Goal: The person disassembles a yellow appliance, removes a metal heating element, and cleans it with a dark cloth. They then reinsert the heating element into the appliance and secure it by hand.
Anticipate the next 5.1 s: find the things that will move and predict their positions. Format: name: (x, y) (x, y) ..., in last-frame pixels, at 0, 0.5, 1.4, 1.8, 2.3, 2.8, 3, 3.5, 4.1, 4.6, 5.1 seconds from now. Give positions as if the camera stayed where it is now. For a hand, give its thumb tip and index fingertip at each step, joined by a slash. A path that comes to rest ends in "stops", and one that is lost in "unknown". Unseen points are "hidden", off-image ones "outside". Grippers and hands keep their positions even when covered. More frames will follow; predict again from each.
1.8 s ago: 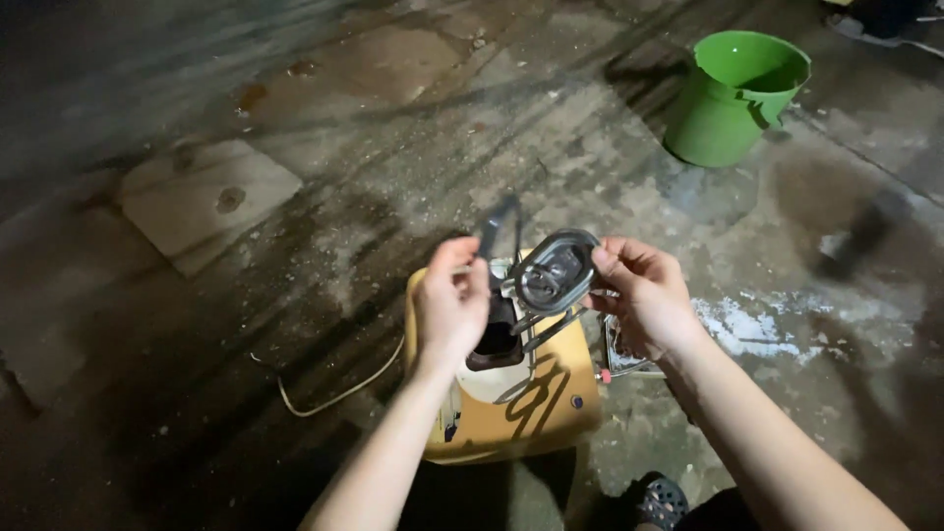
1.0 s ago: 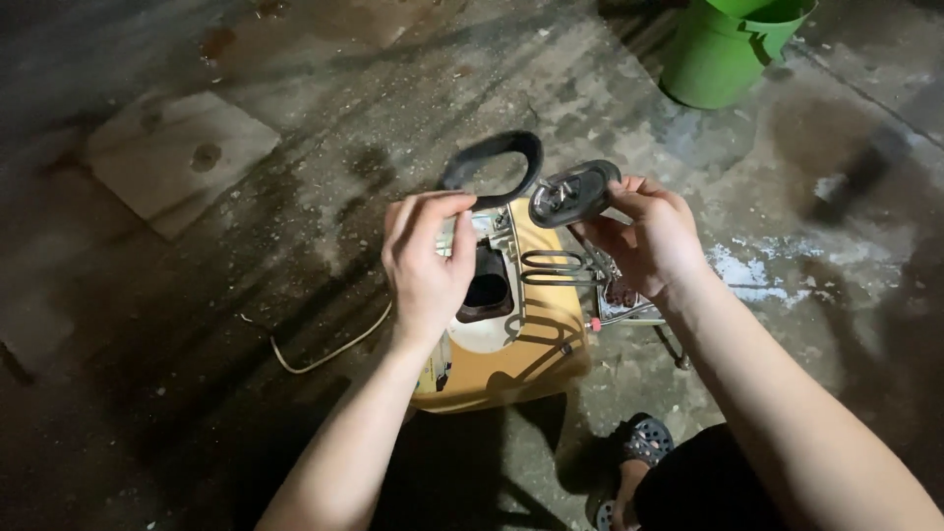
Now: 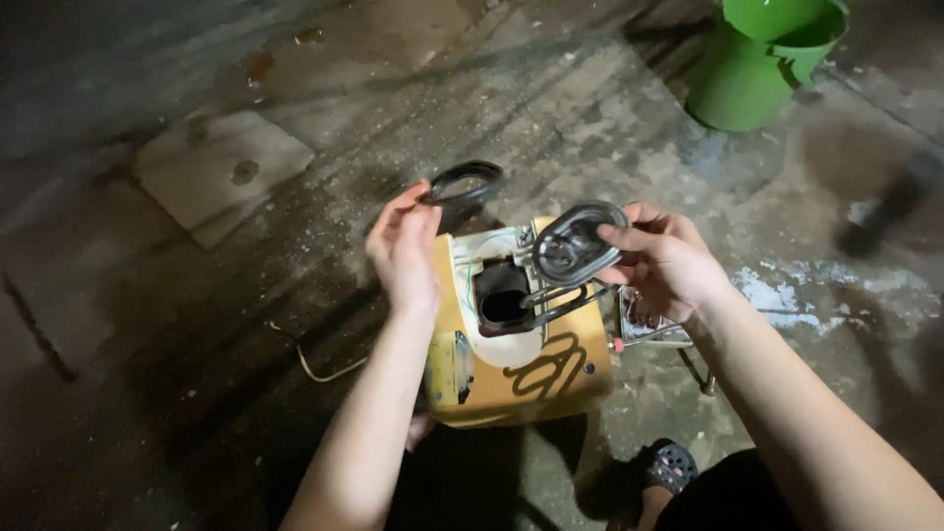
metal heating element with oval flange: (572, 252) (633, 203) (631, 192) (621, 196) (578, 235) (562, 257) (565, 260) (583, 234) (571, 241) (555, 251) (551, 261)
black oval rubber gasket: (462, 184) (491, 236) (536, 247) (522, 252) (524, 272) (508, 265) (514, 254) (545, 259) (531, 247) (520, 246) (522, 278)
left hand: (427, 205)/(421, 189) (461, 227)/(467, 194) (521, 270)/(527, 240) (533, 294)/(501, 209) (534, 291)/(520, 260) (538, 287)/(515, 264) (533, 287)/(523, 258) (553, 286)/(527, 261) (559, 290)/(526, 221) (520, 254)/(509, 203) (509, 234)/(506, 208)
right hand: (599, 221)/(608, 227) (693, 184)/(704, 193) (693, 170)/(697, 181) (683, 171)/(686, 181) (634, 204)/(632, 210) (611, 222)/(609, 219) (610, 224)/(610, 221) (630, 201)/(631, 210) (612, 209)/(621, 218) (587, 222)/(598, 225) (589, 216)/(594, 234)

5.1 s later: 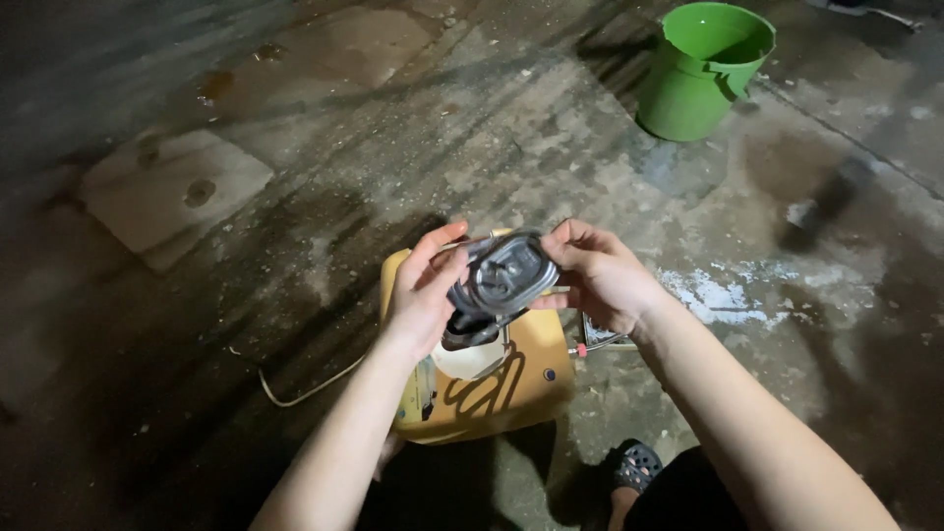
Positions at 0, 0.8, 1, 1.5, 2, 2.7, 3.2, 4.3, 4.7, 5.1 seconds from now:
metal heating element with oval flange: (507, 277) (521, 300) (521, 309) (514, 323) (519, 291) (529, 293) (531, 305) (530, 283) (530, 293) (520, 305)
black oval rubber gasket: (481, 295) (517, 309) (517, 318) (509, 329) (514, 307) (526, 302) (526, 307) (530, 274) (531, 289) (523, 297)
left hand: (466, 252)/(463, 227) (487, 285)/(493, 273) (486, 283)/(497, 277) (489, 294)/(501, 287) (485, 278)/(498, 272) (493, 289)/(503, 270) (501, 300)/(493, 288) (498, 285)/(493, 284) (500, 289)/(495, 282) (494, 293)/(492, 275)
right hand: (540, 234)/(545, 250) (538, 255)/(548, 265) (538, 268)/(549, 278) (530, 283)/(534, 289) (534, 268)/(537, 257) (537, 292)/(546, 258) (547, 304)/(555, 274) (549, 269)/(571, 269) (534, 299)/(551, 286) (525, 309)/(544, 292)

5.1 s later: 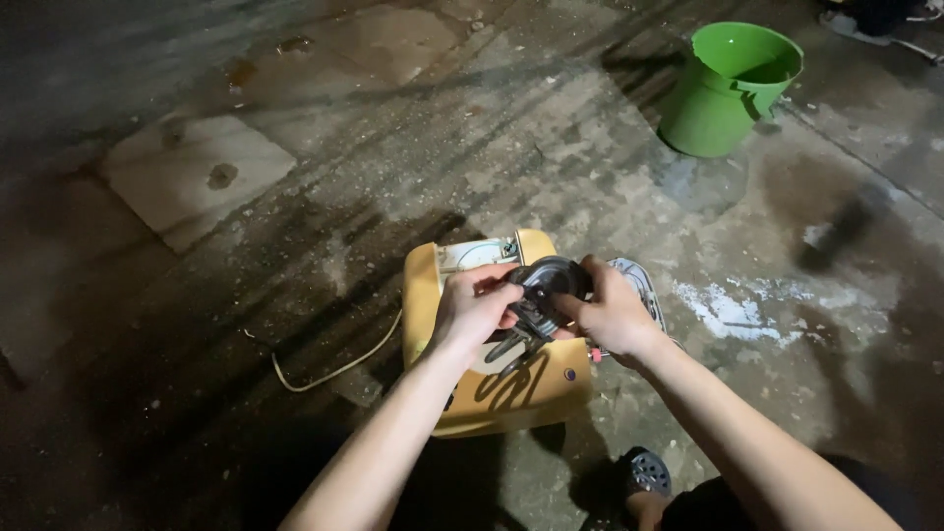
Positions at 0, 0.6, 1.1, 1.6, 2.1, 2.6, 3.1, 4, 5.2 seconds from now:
metal heating element with oval flange: (544, 301) (542, 301) (534, 302) (528, 303) (524, 302) (518, 298) (514, 293) (529, 299) (541, 310)
black oval rubber gasket: (547, 294) (541, 296) (530, 293) (523, 293) (521, 295) (518, 294) (515, 288) (532, 293) (551, 300)
left hand: (519, 288)/(516, 271) (526, 284)/(520, 264) (521, 276)/(522, 258) (532, 278)/(522, 257) (515, 271)/(516, 257) (510, 264)/(509, 254) (503, 257)/(500, 249) (509, 276)/(505, 268) (523, 286)/(515, 283)
right hand: (551, 305)/(568, 290) (545, 305)/(560, 291) (565, 268)/(544, 283) (560, 274)/(565, 292) (548, 267)/(547, 276) (537, 272)/(532, 286) (536, 279)/(533, 285) (535, 293)/(551, 275) (566, 293)/(568, 273)

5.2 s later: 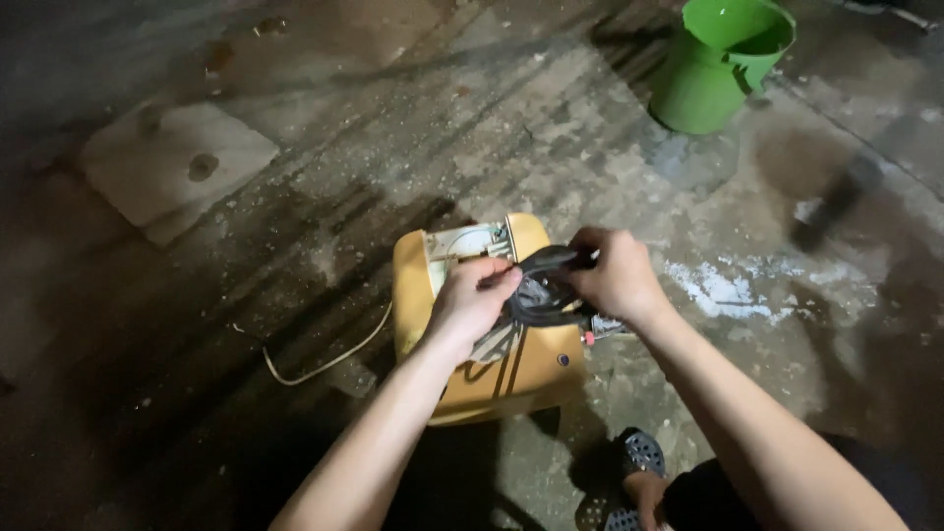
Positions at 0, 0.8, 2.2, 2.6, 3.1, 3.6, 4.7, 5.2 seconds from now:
metal heating element with oval flange: (538, 295) (532, 283) (571, 267) (569, 268) (561, 269) (535, 277) (516, 261) (508, 253)
black oval rubber gasket: (549, 285) (533, 271) (577, 257) (572, 256) (567, 260) (541, 267) (518, 249) (510, 242)
left hand: (519, 271)/(511, 268) (494, 247)/(498, 246) (546, 272)/(541, 279) (549, 274)/(545, 280) (530, 282)/(534, 268) (516, 258)/(509, 249) (500, 256)/(500, 248) (490, 252)/(488, 243)
right hand: (563, 277)/(566, 256) (568, 223)/(543, 256) (641, 183)/(565, 231) (624, 192)/(560, 232) (593, 219)/(576, 235) (569, 239)/(565, 251) (534, 263)/(539, 239) (526, 273)/(527, 228)

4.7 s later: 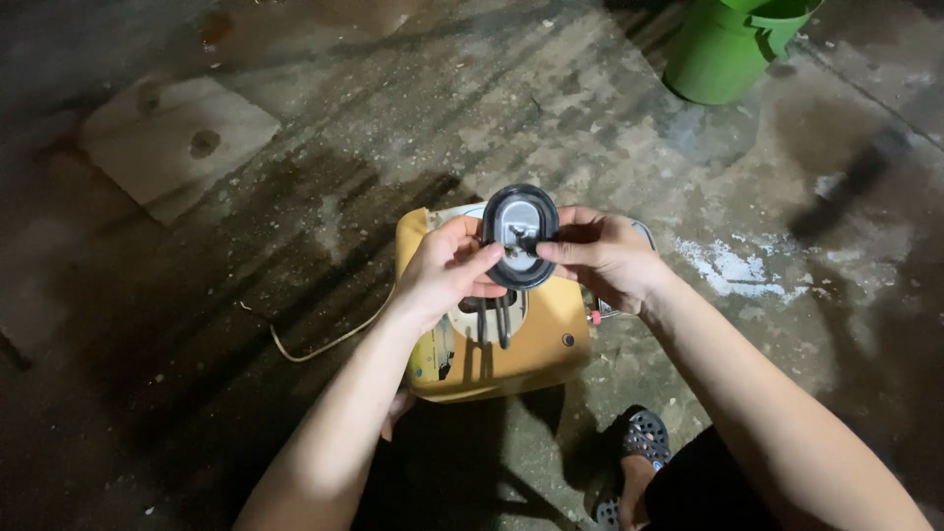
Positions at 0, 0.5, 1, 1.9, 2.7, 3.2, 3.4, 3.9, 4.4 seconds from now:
metal heating element with oval flange: (516, 248) (509, 240) (498, 259) (479, 281) (505, 232) (563, 286) (580, 302) (569, 284) (560, 262)
black oval rubber gasket: (519, 236) (511, 228) (500, 250) (467, 292) (507, 229) (575, 289) (594, 307) (581, 285) (570, 258)
left hand: (500, 243)/(500, 235) (490, 239)/(489, 230) (486, 273)/(473, 256) (444, 294)/(466, 277) (468, 201)/(471, 208) (569, 278)/(561, 279) (584, 301)/(575, 298) (575, 277)/(565, 276) (565, 258)/(550, 255)
right hand: (535, 250)/(541, 226) (527, 261)/(528, 214) (513, 275)/(518, 246) (469, 326)/(479, 331) (521, 251)/(516, 249) (570, 310)/(577, 278) (595, 329)/(603, 285) (589, 296)/(593, 270) (584, 249)/(590, 233)

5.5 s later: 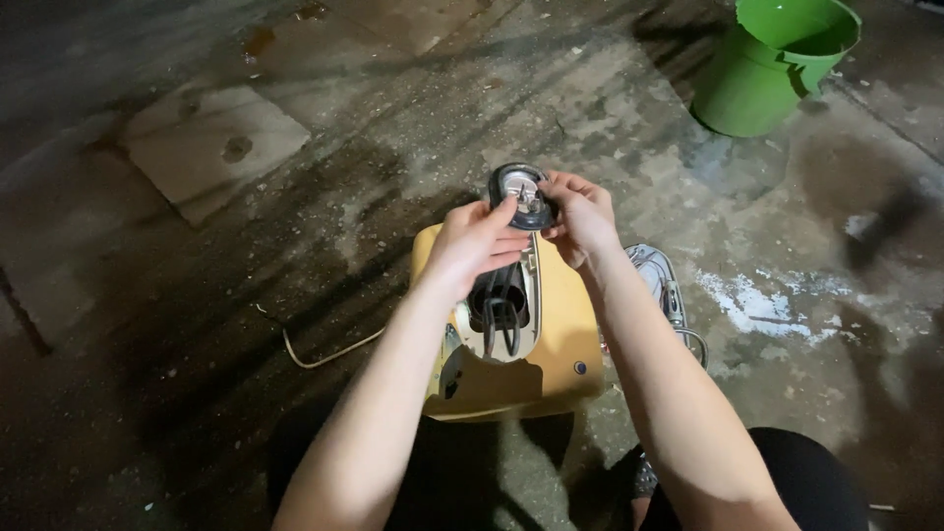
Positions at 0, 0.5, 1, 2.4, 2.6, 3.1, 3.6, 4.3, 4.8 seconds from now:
metal heating element with oval flange: (519, 211) (507, 237) (472, 325) (497, 334) (499, 334) (503, 332) (499, 333) (496, 327) (478, 303)
black oval rubber gasket: (524, 196) (510, 224) (478, 351) (504, 370) (507, 372) (508, 370) (508, 374) (472, 344) (445, 321)
left hand: (512, 190)/(511, 214) (502, 219)/(481, 218) (467, 373)/(470, 340) (480, 378)/(478, 373) (485, 382)/(483, 381) (495, 379)/(490, 372) (496, 371)/(497, 375) (481, 372)/(478, 369) (441, 287)/(435, 302)
right hand: (540, 180)/(541, 180) (528, 212)/(527, 207) (510, 355)/(495, 339) (522, 377)/(515, 377) (524, 378)/(516, 377) (533, 378)/(514, 366) (531, 382)/(527, 371) (516, 391)/(511, 380) (431, 337)/(456, 355)

